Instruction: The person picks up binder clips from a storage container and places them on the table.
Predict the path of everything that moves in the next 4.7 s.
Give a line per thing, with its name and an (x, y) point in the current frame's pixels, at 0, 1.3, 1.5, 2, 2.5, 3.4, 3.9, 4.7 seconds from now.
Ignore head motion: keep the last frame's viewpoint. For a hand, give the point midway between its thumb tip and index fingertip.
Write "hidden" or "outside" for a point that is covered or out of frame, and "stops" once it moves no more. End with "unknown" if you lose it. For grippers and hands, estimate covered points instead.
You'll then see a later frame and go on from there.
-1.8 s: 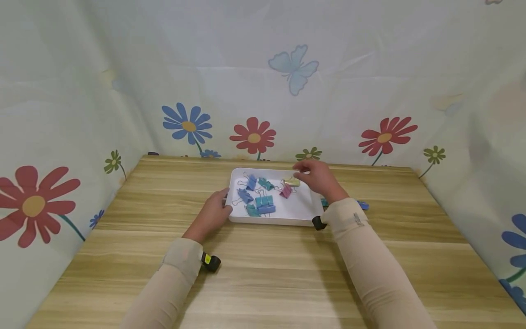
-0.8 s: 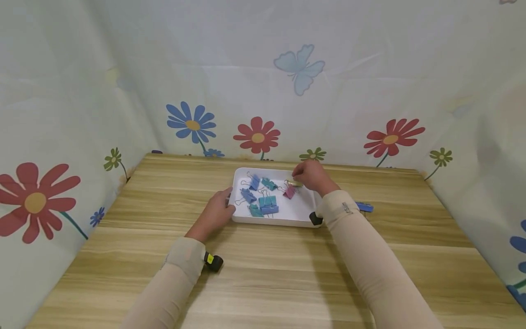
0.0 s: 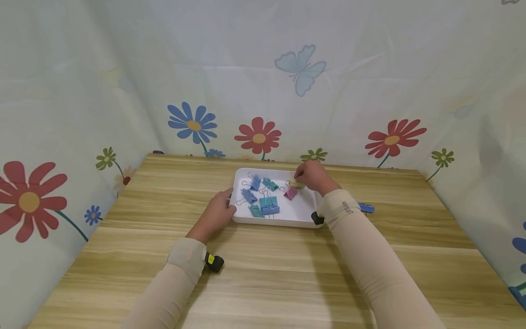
yellow binder clip: (297, 185) (301, 180) (302, 179) (306, 177) (312, 177) (332, 189) (342, 199) (348, 217)
right hand: (299, 180) (307, 176) (308, 176) (313, 177) (321, 180) (341, 196) (351, 206) (357, 225)

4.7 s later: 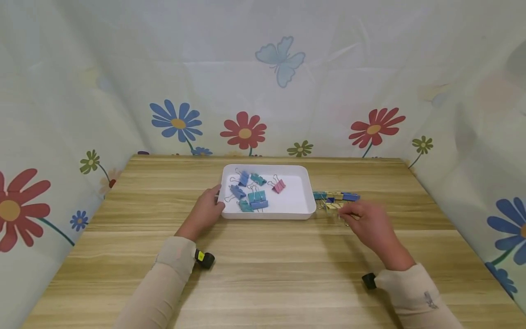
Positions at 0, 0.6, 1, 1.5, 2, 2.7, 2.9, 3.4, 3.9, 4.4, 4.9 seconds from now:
yellow binder clip: (333, 207) (329, 217) stops
right hand: (341, 214) (337, 219) (336, 217) (334, 214) (333, 215) (332, 213) (330, 211) (319, 203) (304, 197) (290, 195) (276, 196)

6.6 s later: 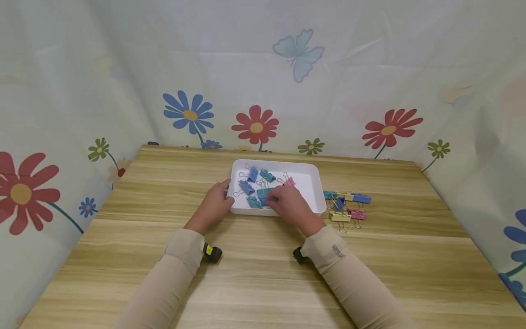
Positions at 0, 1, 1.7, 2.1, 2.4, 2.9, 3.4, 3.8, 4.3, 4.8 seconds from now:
blue binder clip: (266, 202) (274, 191) (285, 186) (295, 187) (305, 186) (321, 187) (335, 189) (350, 191) (364, 197) (372, 205)
right hand: (271, 201) (281, 194) (292, 193) (302, 194) (312, 193) (328, 194) (342, 195) (356, 197) (370, 201) (378, 209)

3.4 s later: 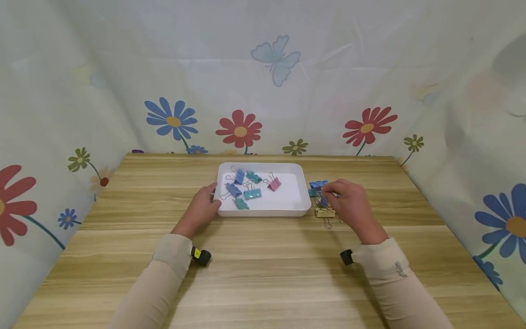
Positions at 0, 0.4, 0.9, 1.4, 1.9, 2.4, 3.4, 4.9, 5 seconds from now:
blue binder clip: (318, 186) (332, 187) (346, 192) (353, 200) (356, 208) (356, 212) stops
right hand: (325, 191) (338, 192) (352, 196) (360, 203) (362, 209) (361, 211) (358, 209) (316, 190) (312, 189)

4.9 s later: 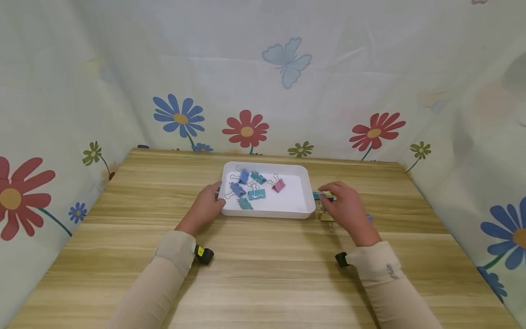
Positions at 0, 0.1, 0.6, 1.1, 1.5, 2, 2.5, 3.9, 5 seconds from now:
teal binder clip: (244, 204) (244, 204) (244, 204) (244, 204) (244, 204) (244, 204) (242, 201) (261, 185) (313, 185)
right hand: (321, 193) (317, 192) (293, 189) (273, 190) (259, 194) (244, 198) (238, 200) (266, 185) (322, 183)

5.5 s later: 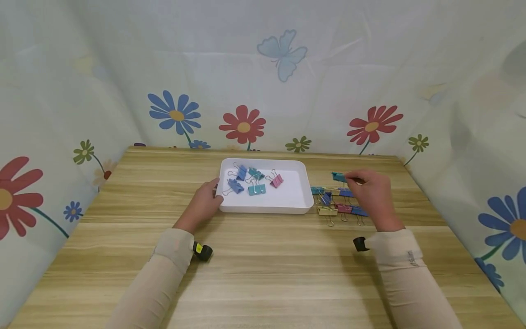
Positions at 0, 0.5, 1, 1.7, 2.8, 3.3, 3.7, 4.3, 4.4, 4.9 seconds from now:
teal binder clip: (339, 176) (358, 179) (364, 184) (362, 193) stops
right hand: (347, 177) (365, 181) (371, 186) (368, 193) (366, 192) (363, 188) (356, 181) (344, 177) (340, 176) (325, 173)

